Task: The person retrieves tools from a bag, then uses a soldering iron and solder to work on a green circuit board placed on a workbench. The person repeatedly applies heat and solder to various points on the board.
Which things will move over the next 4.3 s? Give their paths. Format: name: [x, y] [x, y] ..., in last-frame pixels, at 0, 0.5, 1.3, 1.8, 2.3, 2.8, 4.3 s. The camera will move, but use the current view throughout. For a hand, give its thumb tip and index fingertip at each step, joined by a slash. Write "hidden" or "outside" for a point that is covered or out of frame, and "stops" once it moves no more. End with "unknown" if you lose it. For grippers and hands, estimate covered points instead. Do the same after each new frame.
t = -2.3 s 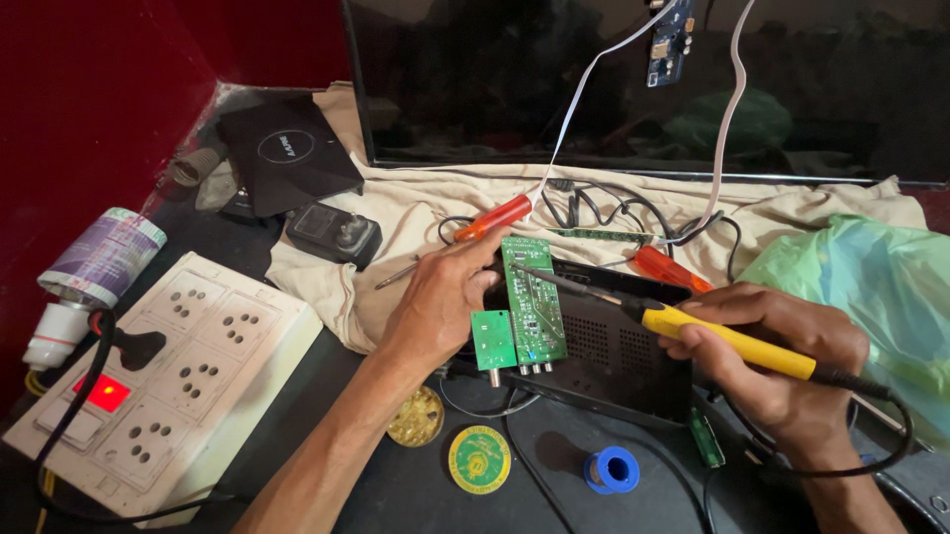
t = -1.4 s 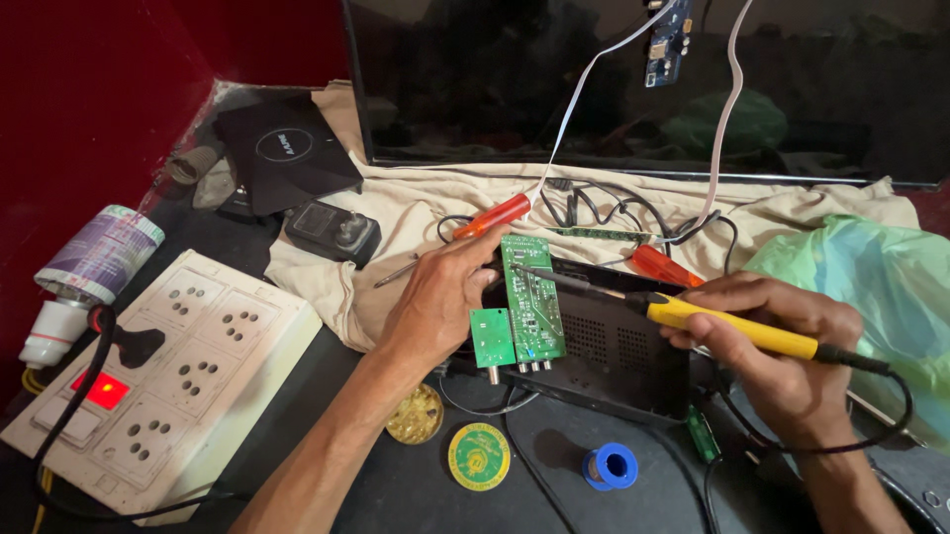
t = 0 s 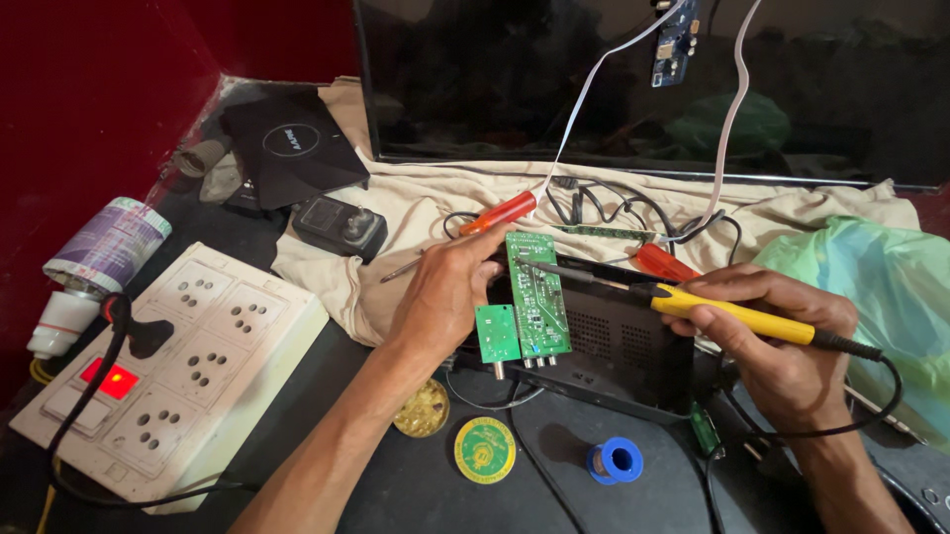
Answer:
yellow soldering iron: [707, 310] [707, 315] [707, 314] [707, 315] [704, 321] [702, 323] [721, 332]
right hand: [696, 305]/[692, 291] [697, 304]/[693, 289] [697, 306]/[693, 293] [697, 310]/[692, 296] [690, 312]/[693, 299] [688, 315]/[692, 301] [707, 328]/[702, 312]

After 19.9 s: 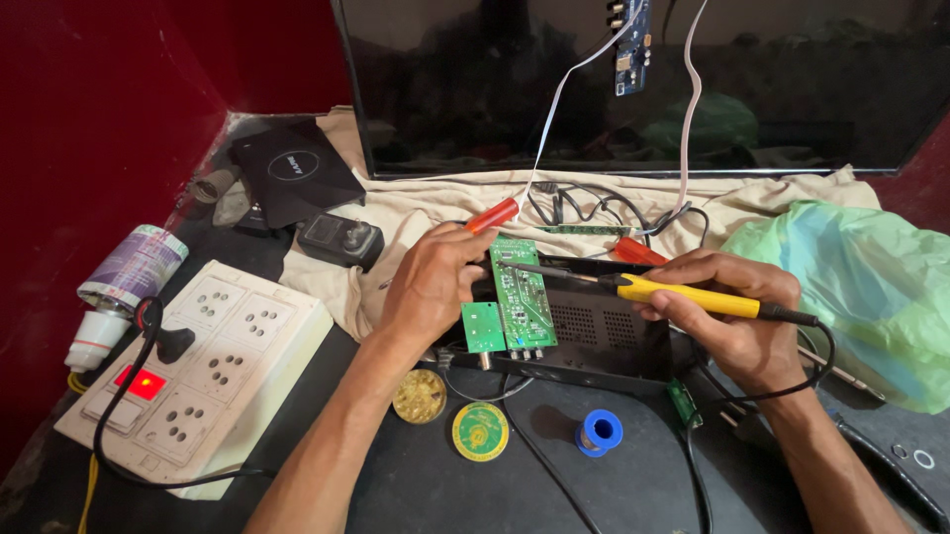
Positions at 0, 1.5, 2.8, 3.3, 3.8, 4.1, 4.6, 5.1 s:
yellow soldering iron: [671, 295] [695, 288] [695, 289] [696, 291] [706, 296] [642, 374] [510, 409] [682, 348]
small black IC chip: hidden [484, 238] [477, 231] [479, 231] [472, 222] [452, 217] [441, 218] [434, 241]
left hand: [478, 268]/[500, 225] [485, 249]/[487, 227] [481, 239]/[475, 225] [485, 240]/[479, 218] [473, 230]/[465, 208] [456, 224]/[448, 207] [449, 223]/[443, 208] [438, 243]/[436, 232]
right hand: [656, 296]/[655, 278] [683, 286]/[675, 270] [684, 287]/[676, 272] [684, 290]/[676, 273] [704, 297]/[696, 288] [645, 373]/[636, 354] [497, 417]/[500, 396] [685, 348]/[675, 334]

